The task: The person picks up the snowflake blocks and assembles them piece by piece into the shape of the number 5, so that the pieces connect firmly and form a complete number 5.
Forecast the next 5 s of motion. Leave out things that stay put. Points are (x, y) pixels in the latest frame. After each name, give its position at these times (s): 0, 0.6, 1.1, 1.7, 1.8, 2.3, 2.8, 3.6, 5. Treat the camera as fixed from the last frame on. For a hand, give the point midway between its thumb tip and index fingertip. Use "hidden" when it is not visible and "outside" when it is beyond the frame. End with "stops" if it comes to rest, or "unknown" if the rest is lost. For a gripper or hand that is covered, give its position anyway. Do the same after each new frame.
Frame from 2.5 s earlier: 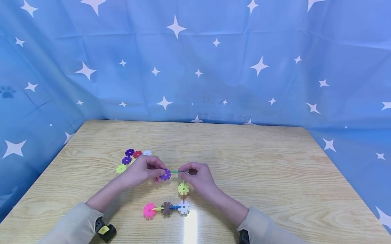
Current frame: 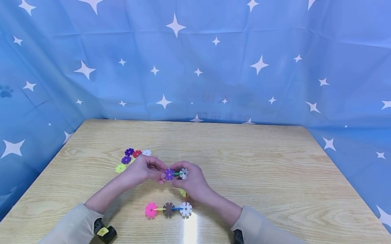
brown snowflake block: hidden (138, 170) (139, 169) (137, 170) (139, 171) (143, 173) (157, 173) (164, 174) (161, 176)
left hand: (171, 174) (146, 164) (143, 170) (144, 172) (145, 172) (147, 172) (158, 173) (166, 174) (163, 176)

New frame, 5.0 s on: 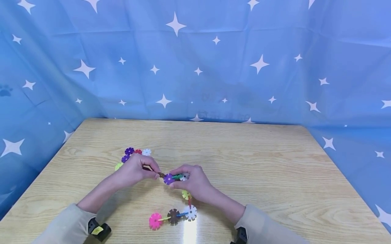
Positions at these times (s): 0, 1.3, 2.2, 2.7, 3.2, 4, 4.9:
pink snowflake block: (127, 176) (127, 176) (127, 176) (127, 176) (127, 176) (127, 172) (145, 175)
left hand: (164, 176) (163, 177) (164, 172) (165, 173) (146, 167) (134, 173) (151, 172)

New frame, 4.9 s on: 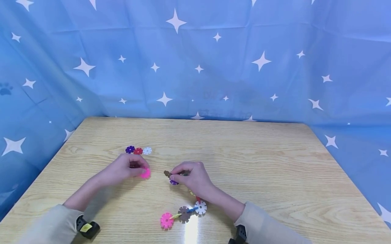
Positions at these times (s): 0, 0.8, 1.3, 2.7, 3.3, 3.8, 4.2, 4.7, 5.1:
multicolored snowflake block assembly: (192, 193) (194, 193) (195, 193) (195, 192) (196, 192) (197, 193) (198, 194) stops
purple snowflake block: (174, 180) (175, 181) (175, 181) (177, 178) (179, 175) (182, 174) (181, 174) (182, 176) (182, 178)
brown snowflake block: (167, 174) (168, 174) (169, 175) (171, 172) (173, 172) (175, 171) (176, 172) (177, 174) (177, 176)
pink snowflake block: (145, 174) (159, 172) (161, 172) (165, 169) (165, 170) (168, 170) (169, 171) (170, 174) (170, 176)
left hand: (151, 171) (163, 170) (166, 168) (170, 166) (170, 167) (171, 168) (171, 170) (156, 167) (136, 165)

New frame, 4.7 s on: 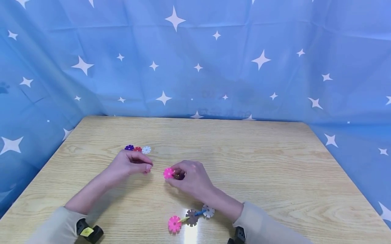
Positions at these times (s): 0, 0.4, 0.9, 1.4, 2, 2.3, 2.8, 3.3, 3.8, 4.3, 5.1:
multicolored snowflake block assembly: (199, 194) (200, 194) (201, 192) (202, 190) (202, 188) (205, 184) (205, 182) (205, 182) (205, 180) (203, 173) (199, 168)
purple snowflake block: (181, 176) (181, 177) (182, 178) (182, 178) (181, 180) (182, 180) (182, 181) (181, 183) (182, 184) hidden hidden
brown snowflake block: (177, 174) (176, 175) (177, 176) (177, 176) (175, 177) (177, 179) (178, 180) (177, 181) hidden hidden hidden
pink snowflake block: (169, 174) (169, 175) (169, 176) (169, 176) (167, 179) (169, 180) (169, 182) (168, 185) (170, 187) (170, 189) (172, 186)
yellow snowflake block: (119, 164) (119, 163) (120, 163) (121, 168) (150, 180) (157, 177) (160, 178) (160, 180) (162, 184) (162, 187) (163, 188)
left hand: (155, 166) (135, 165) (127, 163) (127, 171) (152, 178) (160, 176) (162, 177) (163, 179) (164, 184) (164, 189) (164, 190)
right hand: (172, 176) (172, 178) (174, 178) (173, 179) (171, 181) (173, 183) (172, 184) (171, 187) (171, 192) (172, 193) (170, 190)

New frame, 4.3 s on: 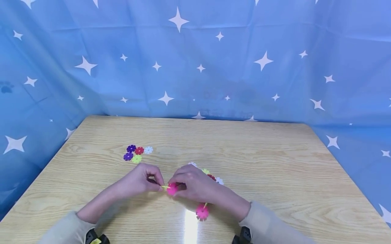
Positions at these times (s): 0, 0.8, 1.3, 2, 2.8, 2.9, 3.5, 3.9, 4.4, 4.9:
multicolored snowflake block assembly: (205, 174) (202, 168) (200, 163) (195, 158) stops
pink snowflake block: (172, 189) (174, 187) (176, 190) (178, 186) (180, 183) (180, 183) hidden hidden hidden hidden
yellow snowflake block: (137, 159) (137, 159) (137, 159) (139, 159) (146, 178) (149, 179) (159, 185) (160, 186) (161, 188) (163, 189)
left hand: (167, 190) (166, 190) (146, 171) (142, 161) (152, 179) (154, 180) (164, 183) (165, 184) (166, 185) (167, 186)
right hand: (174, 193) (172, 190) (176, 188) (178, 189) (176, 188) stops

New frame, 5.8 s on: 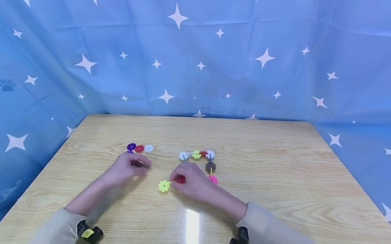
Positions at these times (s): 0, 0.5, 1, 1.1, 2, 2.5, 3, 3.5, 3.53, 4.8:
purple snowflake block: (129, 154) (129, 154) (129, 154) (129, 154) (132, 160) (133, 162) (143, 174) (156, 179) (157, 180) (160, 180)
left hand: (154, 168) (134, 155) (133, 156) (133, 156) (136, 162) (139, 166) (148, 173) (159, 179) (160, 179) (163, 181)
right hand: (176, 184) (170, 187) (167, 190) (167, 190) (171, 187) stops

